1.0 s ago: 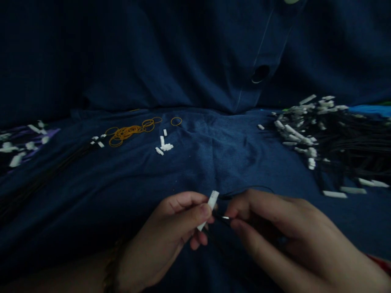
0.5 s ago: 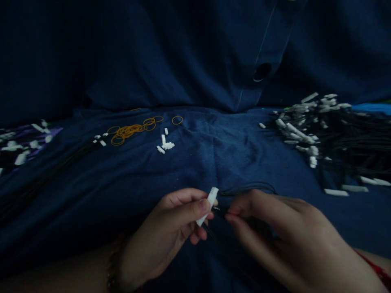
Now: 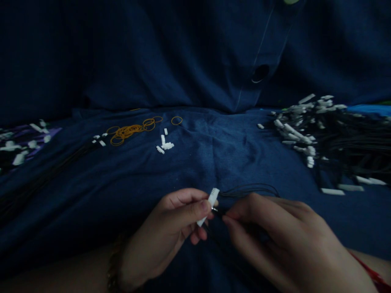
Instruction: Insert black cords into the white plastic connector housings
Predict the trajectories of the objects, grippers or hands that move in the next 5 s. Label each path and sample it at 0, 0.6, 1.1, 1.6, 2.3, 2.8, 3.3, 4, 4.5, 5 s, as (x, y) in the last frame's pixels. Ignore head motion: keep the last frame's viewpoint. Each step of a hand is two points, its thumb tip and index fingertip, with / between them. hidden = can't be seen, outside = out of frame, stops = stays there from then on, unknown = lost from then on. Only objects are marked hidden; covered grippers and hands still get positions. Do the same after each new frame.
white connector with looped black cords: (210, 206) (215, 205) (206, 195) (210, 200) (213, 204) (207, 197) (208, 198) (210, 206) (211, 206) (215, 206)
left hand: (211, 202)/(215, 209) (218, 207)/(224, 209) (208, 193)/(211, 197) (211, 199)/(214, 204) (216, 205)/(218, 211) (208, 194)/(214, 198) (209, 195)/(214, 200) (212, 203)/(217, 209) (213, 202)/(217, 209) (218, 207)/(220, 211)
right hand: (237, 225)/(235, 233) (230, 224)/(227, 235) unknown

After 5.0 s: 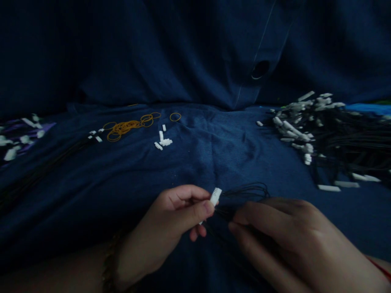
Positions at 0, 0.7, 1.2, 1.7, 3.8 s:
white connector with looped black cords: (213, 202) (215, 202) (206, 193) stops
left hand: (216, 203)/(218, 206) (217, 204)/(221, 206) (208, 192)/(213, 194) (208, 193)/(212, 197) (207, 192)/(212, 197)
right hand: (245, 226)/(245, 245) (232, 220)/(230, 233) (257, 217)/(238, 204) (266, 238)/(240, 236) unknown

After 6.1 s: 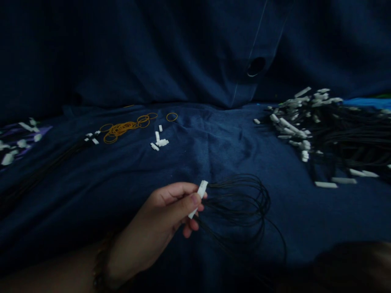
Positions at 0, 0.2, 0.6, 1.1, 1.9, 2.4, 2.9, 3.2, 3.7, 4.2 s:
white connector with looped black cords: (200, 197) (201, 198) (202, 198) (202, 198) (200, 195) (202, 201) (203, 203) (205, 204) (209, 204) (211, 204)
left hand: (203, 194)/(209, 200) (204, 195)/(209, 201) (204, 196)/(209, 200) (204, 196)/(208, 203) (203, 191)/(209, 197) (205, 196)/(211, 202) (206, 199)/(210, 205) (206, 200)/(212, 208) (211, 206)/(214, 208) (212, 204)/(216, 210)

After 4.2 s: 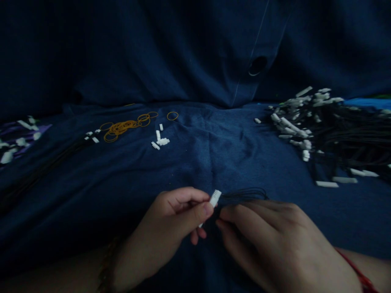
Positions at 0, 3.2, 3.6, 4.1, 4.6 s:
white connector with looped black cords: (213, 203) (205, 201) (205, 204) (206, 205) (209, 206)
left hand: (214, 203)/(219, 209) (209, 196)/(213, 204) (209, 199)/(215, 207) (209, 201)/(215, 207) (211, 203)/(214, 213)

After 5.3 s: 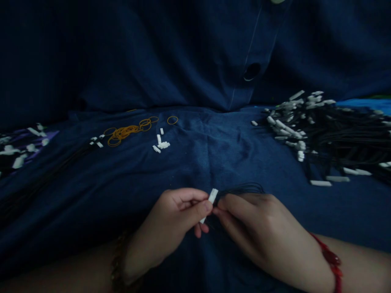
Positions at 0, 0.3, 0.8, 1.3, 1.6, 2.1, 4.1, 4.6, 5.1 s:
white connector with looped black cords: (211, 203) (214, 203) (264, 200) outside (363, 135) hidden hidden hidden hidden
white connector with long black cords: hidden hidden hidden hidden hidden hidden (202, 194) (193, 219) (198, 189)
left hand: (213, 202)/(217, 209) (218, 204)/(220, 212) (215, 197)/(216, 190) (211, 197)/(217, 189) (212, 201)/(219, 196) (87, 138)/(95, 136) (187, 182)/(207, 187) (170, 174)/(194, 184) (193, 190)/(188, 178)
right hand: (222, 213)/(221, 223) (227, 214)/(215, 199) outside/(385, 144) unknown

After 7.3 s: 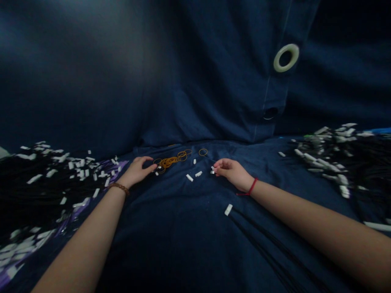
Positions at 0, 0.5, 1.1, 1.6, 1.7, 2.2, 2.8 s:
white connector with long black cords: (229, 211) (229, 211) (229, 211) (229, 211) (229, 211) (229, 211) (241, 214)
bunch of small white housings: (213, 170) (213, 172) hidden hidden hidden (212, 178) (246, 179)
small white plastic housing: (189, 177) (189, 177) (187, 169) (185, 163) (185, 161) (192, 165) (197, 166)
small white plastic housing: (199, 174) (199, 174) (200, 178) (203, 180) stops
left hand: (152, 162)/(152, 158) (160, 164)/(160, 161) (199, 184)/(200, 177) unknown
right hand: (214, 165)/(211, 164) (214, 166)/(212, 163) (204, 184)/(201, 176) (204, 184)/(201, 178) (205, 182)/(202, 176) (211, 177)/(209, 174) (242, 179)/(235, 178)

